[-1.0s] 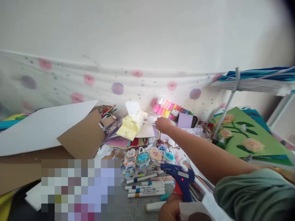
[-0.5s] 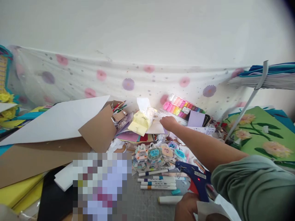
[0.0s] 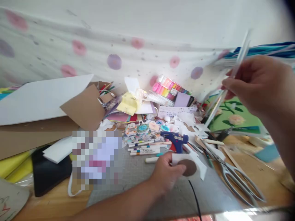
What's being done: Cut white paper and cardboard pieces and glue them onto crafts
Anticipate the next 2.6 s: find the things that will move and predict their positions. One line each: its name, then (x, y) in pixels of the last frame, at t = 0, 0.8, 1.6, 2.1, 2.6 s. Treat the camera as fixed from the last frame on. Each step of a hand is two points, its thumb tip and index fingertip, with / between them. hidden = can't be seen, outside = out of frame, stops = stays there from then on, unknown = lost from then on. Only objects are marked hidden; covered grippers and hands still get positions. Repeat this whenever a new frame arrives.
blue hot glue gun: (177, 141) (199, 150) (191, 152) (195, 155) (210, 156)
white paper with brown cardboard circle: (188, 167) (204, 186) (202, 189) (207, 194) (208, 196)
left hand: (187, 168)/(186, 162) (202, 185)/(202, 175) (204, 192)/(207, 183) (211, 197)/(210, 190) (210, 197)/(207, 188)

